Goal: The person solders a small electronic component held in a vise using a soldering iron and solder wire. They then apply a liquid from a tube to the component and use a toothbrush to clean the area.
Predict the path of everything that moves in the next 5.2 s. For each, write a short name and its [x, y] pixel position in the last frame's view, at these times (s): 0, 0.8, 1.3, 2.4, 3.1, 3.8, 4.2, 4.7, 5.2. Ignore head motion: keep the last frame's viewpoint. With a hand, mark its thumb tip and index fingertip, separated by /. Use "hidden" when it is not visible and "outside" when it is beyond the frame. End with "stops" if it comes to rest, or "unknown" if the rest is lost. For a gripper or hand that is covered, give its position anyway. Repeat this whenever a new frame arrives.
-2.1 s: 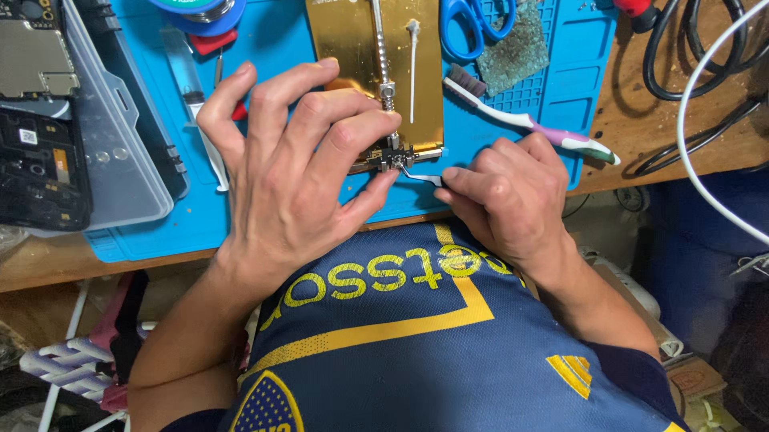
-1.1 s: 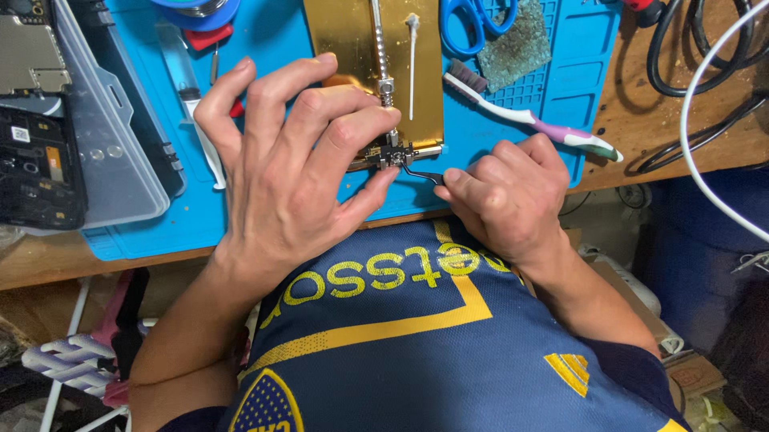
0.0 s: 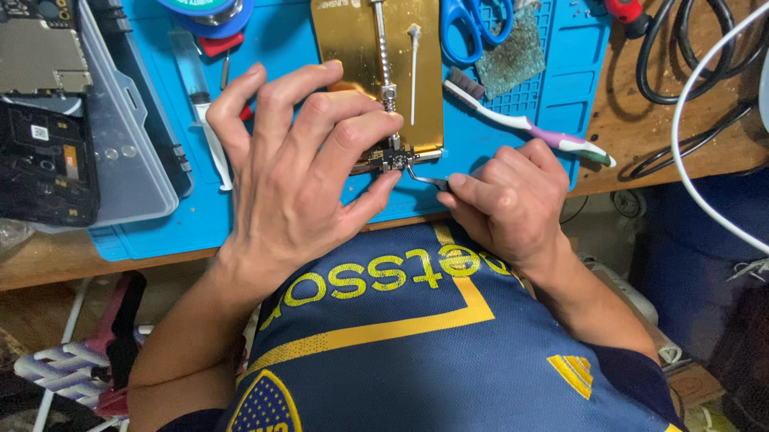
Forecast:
black curved tweezers: [441, 184] [438, 181] [446, 180] [528, 189] [467, 186] [465, 184] [469, 182] [466, 186] [491, 201]
tiny silver electronic component: [400, 161] [400, 162] [414, 171] [414, 171] [414, 171] [414, 171] [414, 171] [416, 171] [426, 190]
left hand: [398, 159]/[393, 119] [396, 158]/[394, 118] [393, 157]/[395, 119] [416, 153]/[412, 173] [416, 154]/[411, 155] [415, 153]/[411, 154] [413, 153]/[411, 152] [417, 154]/[410, 152] [425, 170]/[414, 152]
right hand: [441, 190]/[457, 181] [434, 186]/[452, 176] [450, 190]/[460, 171] [529, 201]/[524, 177] [459, 185]/[472, 177] [461, 180]/[472, 176] [466, 177]/[475, 174] [459, 184]/[472, 179] [475, 201]/[487, 193]

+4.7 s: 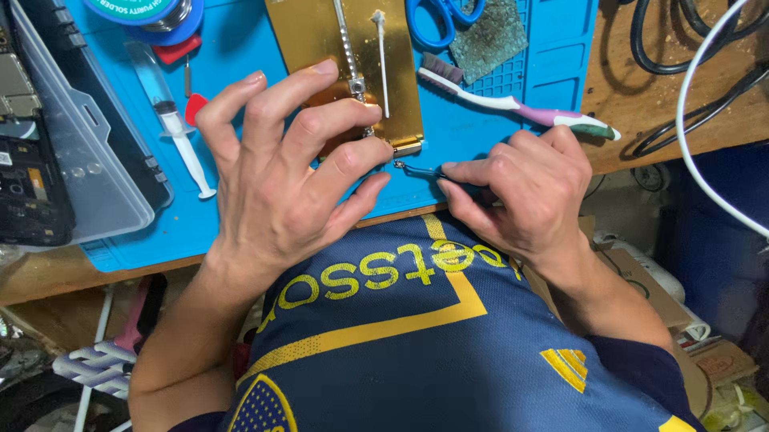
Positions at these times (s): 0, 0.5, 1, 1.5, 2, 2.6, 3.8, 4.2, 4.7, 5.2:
black curved tweezers: [447, 178] [472, 193] [490, 202] [441, 162] [416, 153] stops
tiny silver electronic component: [398, 164] [409, 184] [409, 212] [383, 159] stops
pink and white toothbrush: [519, 108] [519, 108] [519, 108] [507, 94] [498, 82] [493, 74] stops
left hand: [390, 149]/[379, 148] [398, 166]/[381, 149] [340, 201]/[344, 192] [357, 171]/[333, 153] [371, 149]/[350, 141] [372, 141]/[351, 145] [374, 141]/[340, 145] [375, 144]/[343, 144] [376, 142]/[345, 144] [370, 135]/[358, 151]
right hand: [438, 176]/[453, 170] [455, 194]/[468, 184] [467, 208]/[474, 198] [429, 157]/[439, 150] [422, 168]/[427, 142] [416, 160]/[423, 140] [422, 156]/[428, 131] [417, 159]/[426, 132] [421, 155]/[426, 129] [421, 164]/[426, 137]

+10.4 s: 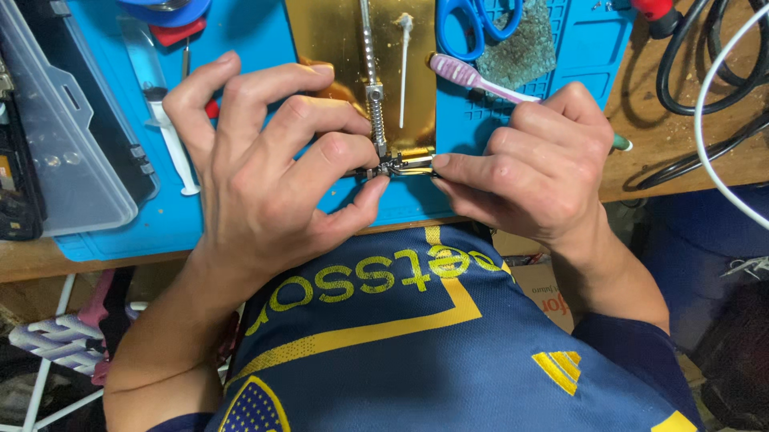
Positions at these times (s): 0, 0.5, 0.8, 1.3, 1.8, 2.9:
black curved tweezers: [429, 166] [446, 168] [508, 165] [507, 129] [517, 187] [517, 187]
left hand: [383, 151]/[361, 158] [382, 146]/[360, 158] [384, 241]/[354, 185] [364, 234]/[369, 223] [322, 330]/[351, 258] [363, 299]/[368, 260]
right hand: [431, 179]/[439, 155] [448, 179]/[455, 151] [485, 164]/[497, 137] [472, 117]/[493, 89] unknown

